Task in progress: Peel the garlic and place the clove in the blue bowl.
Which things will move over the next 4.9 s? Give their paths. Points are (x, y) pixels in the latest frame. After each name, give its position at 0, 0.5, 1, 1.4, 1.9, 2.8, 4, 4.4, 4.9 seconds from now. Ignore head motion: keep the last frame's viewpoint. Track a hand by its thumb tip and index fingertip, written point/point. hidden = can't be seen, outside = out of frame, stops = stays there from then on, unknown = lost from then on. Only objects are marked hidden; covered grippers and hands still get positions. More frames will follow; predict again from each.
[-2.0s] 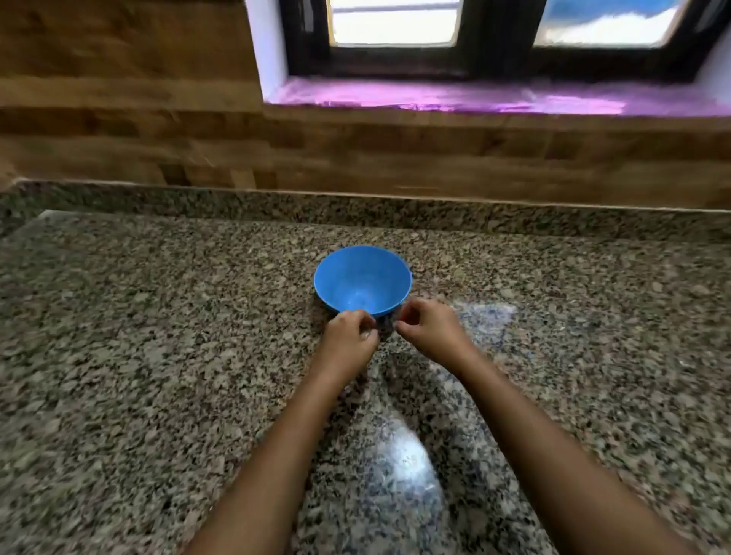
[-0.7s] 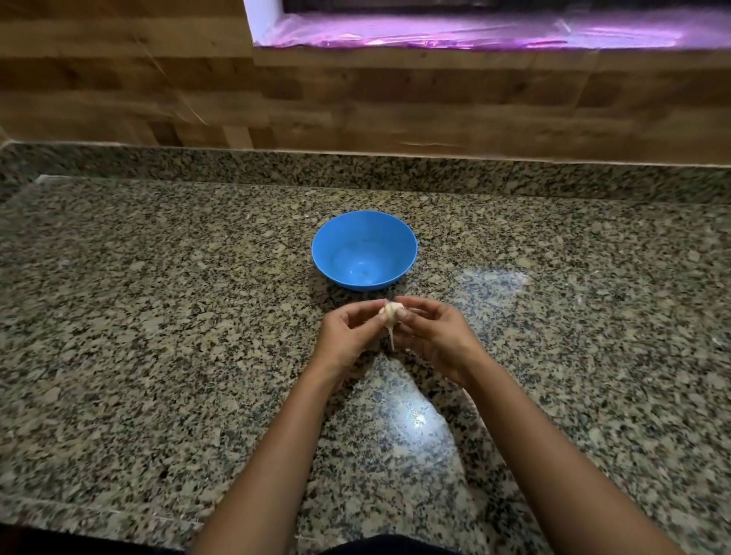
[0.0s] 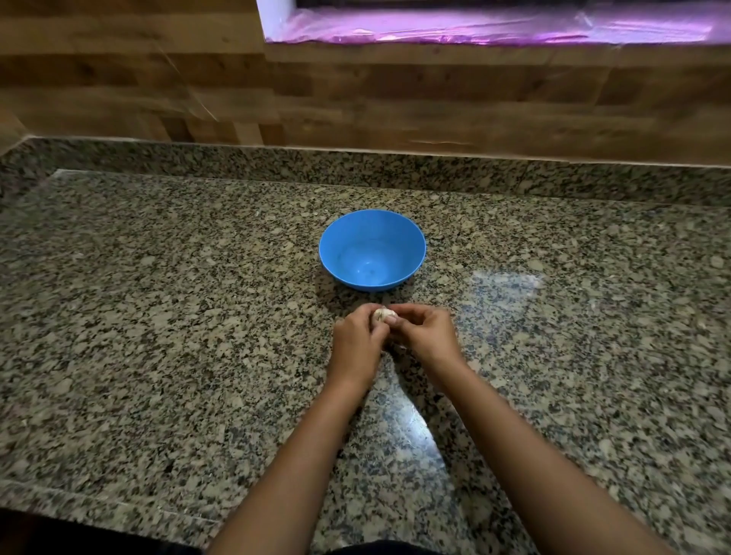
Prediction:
garlic clove: hidden hidden (378, 325) (428, 351) hidden hidden (446, 352) stops
left hand: (385, 313)/(383, 304) (366, 307)/(363, 304) (382, 325)/(379, 316) (434, 345)/(442, 349) (445, 384)/(433, 341) (440, 373)/(436, 346) (443, 344)/(444, 358) (444, 340)/(454, 354) (444, 339)/(453, 354)
right hand: (384, 316)/(383, 309) (371, 311)/(371, 312) (387, 333)/(381, 320) (440, 349)/(436, 349) (461, 369)/(456, 373) (458, 363)/(457, 367) (445, 357)/(444, 374) (447, 362)/(437, 366) (445, 355)/(441, 368)

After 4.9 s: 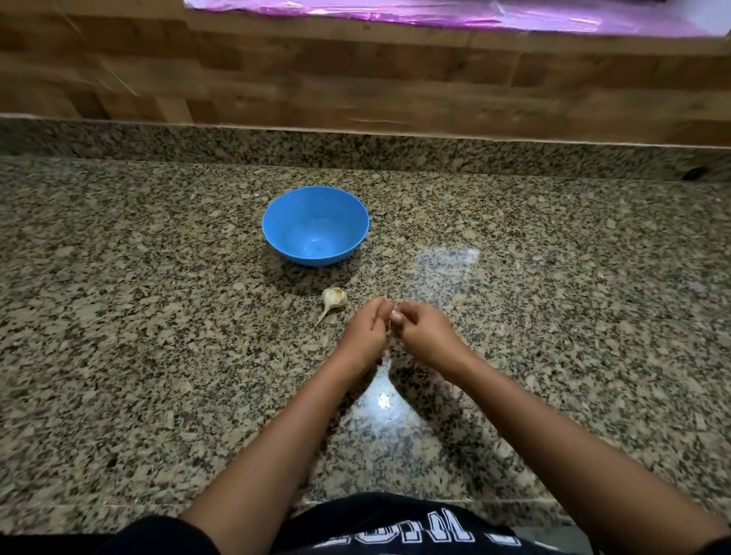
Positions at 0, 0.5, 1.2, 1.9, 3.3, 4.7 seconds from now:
left hand: (391, 303)/(400, 316) (386, 300)/(401, 316) (395, 317)/(398, 312) (395, 314)/(395, 314) (402, 330)/(398, 317) (389, 325)/(393, 313)
right hand: (393, 317)/(390, 330) (399, 313)/(392, 322) (401, 323)/(399, 315) (405, 316)/(397, 311) (404, 319)/(401, 314) (413, 327)/(399, 329)

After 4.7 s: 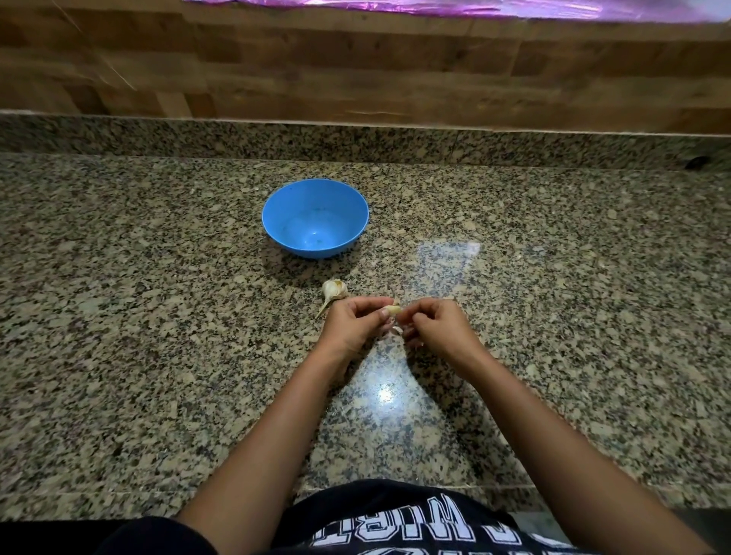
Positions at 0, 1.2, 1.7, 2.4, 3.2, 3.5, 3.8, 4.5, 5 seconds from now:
garlic clove: (392, 310) (399, 308) (398, 306) (401, 307) (411, 309) (406, 308) (404, 310) (401, 313) (379, 320)
left hand: (389, 315)/(393, 304) (392, 307)/(398, 304) (391, 307)/(397, 305) (389, 307)/(397, 307) (387, 313)/(390, 297) (394, 311)/(397, 303) (400, 311)/(401, 305) (400, 315)/(400, 295) (382, 323)/(374, 276)
right hand: (413, 317)/(399, 319) (402, 307)/(400, 308) (403, 307)/(400, 302) (405, 307)/(400, 304) (413, 308)/(402, 303) (415, 313)/(408, 306) (408, 314)/(403, 313) (410, 313)/(407, 313) (421, 312)/(416, 313)

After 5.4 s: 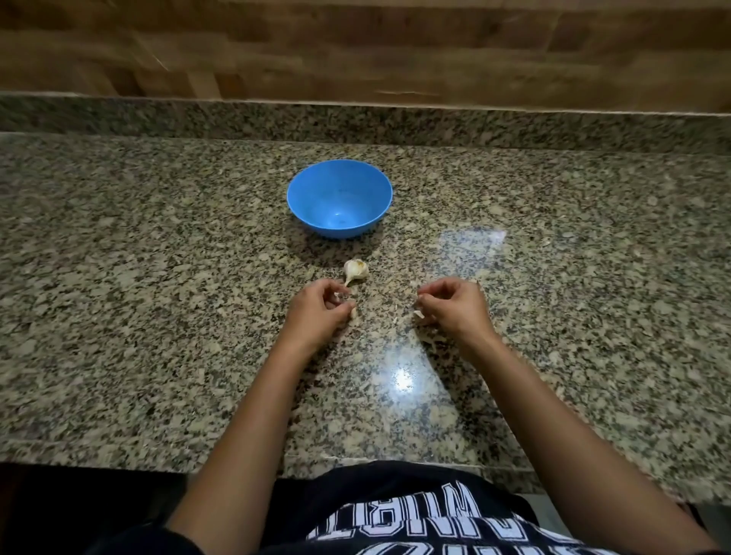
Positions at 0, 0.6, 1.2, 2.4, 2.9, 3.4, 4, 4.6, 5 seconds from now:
garlic skin pieces: (418, 315) (406, 319) (394, 322) outside outside hidden hidden hidden hidden
left hand: (353, 297)/(349, 287) (452, 334)/(438, 296) (395, 325)/(394, 317) outside outside outside outside outside outside
right hand: (423, 298)/(421, 296) (464, 308)/(460, 302) (437, 309)/(426, 304) outside outside outside outside outside (32, 287)/(19, 285)

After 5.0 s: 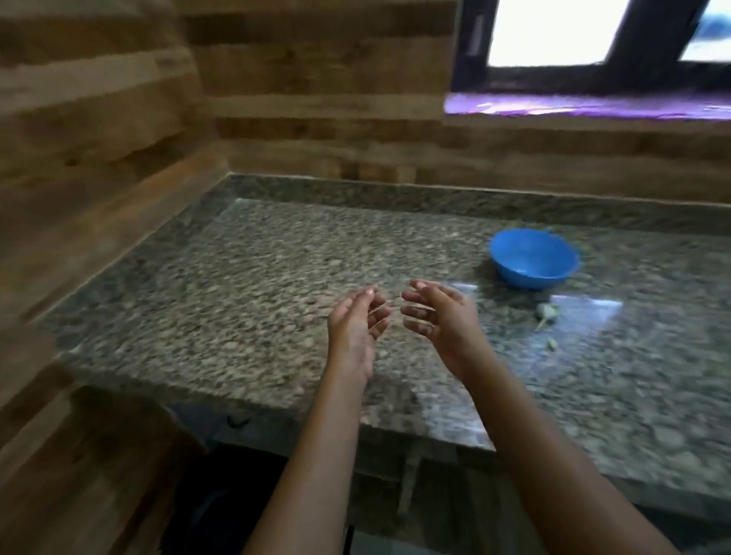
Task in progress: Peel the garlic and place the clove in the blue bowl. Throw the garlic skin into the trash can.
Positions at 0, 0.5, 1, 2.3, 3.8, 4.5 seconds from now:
garlic bulb with stem: (546, 312) (546, 312) hidden (552, 315) (574, 296) (555, 317)
garlic clove: (552, 344) (552, 344) (558, 301) (534, 277) stops
left hand: (369, 292)/(377, 291) (556, 329)/(550, 326) (562, 301)/(558, 296) (563, 319)/(550, 308) (572, 296)/(573, 290) (535, 304)/(539, 299)
right hand: (416, 286)/(406, 284) (604, 299)/(595, 298) (601, 292)/(591, 288) (572, 317)/(564, 317) (578, 294)/(570, 290) (563, 313)/(554, 313)

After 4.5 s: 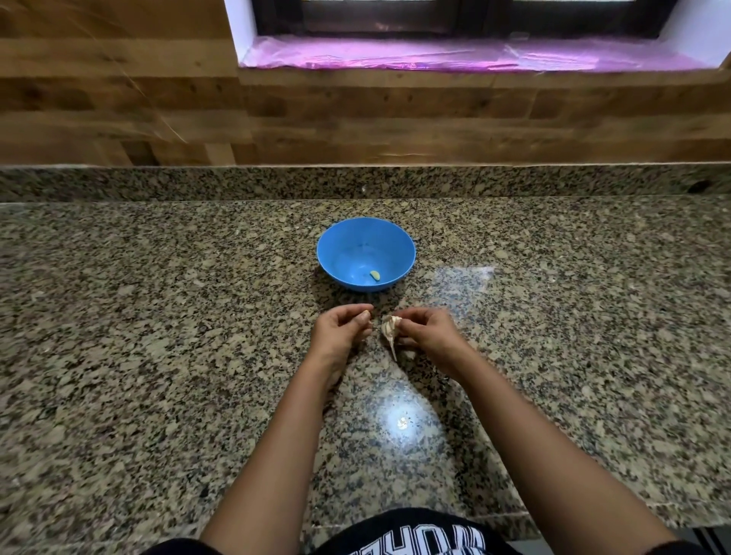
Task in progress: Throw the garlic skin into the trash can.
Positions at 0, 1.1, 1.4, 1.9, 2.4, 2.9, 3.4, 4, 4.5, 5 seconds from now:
garlic bulb with stem: (391, 328) (411, 329) stops
garlic clove: (365, 316) (414, 356) hidden hidden hidden (429, 347) (428, 340) (425, 344) (419, 356) (426, 361)
left hand: (367, 317)/(372, 309) (417, 349)/(416, 359) (416, 374)/(403, 350) (422, 377)/(400, 341) (419, 378)/(405, 350) (425, 339)/(427, 352) (427, 325)/(428, 342) (419, 331)/(426, 348) (414, 342)/(423, 356) (421, 355)/(422, 357)
right hand: (398, 323)/(392, 321) (432, 360)/(425, 355) (433, 360)/(439, 370) (430, 361)/(438, 370) (435, 361)/(441, 366) (428, 346)/(422, 355) (428, 339)/(429, 355) (426, 348)/(424, 359) (417, 354)/(420, 373) (432, 362)/(427, 374)

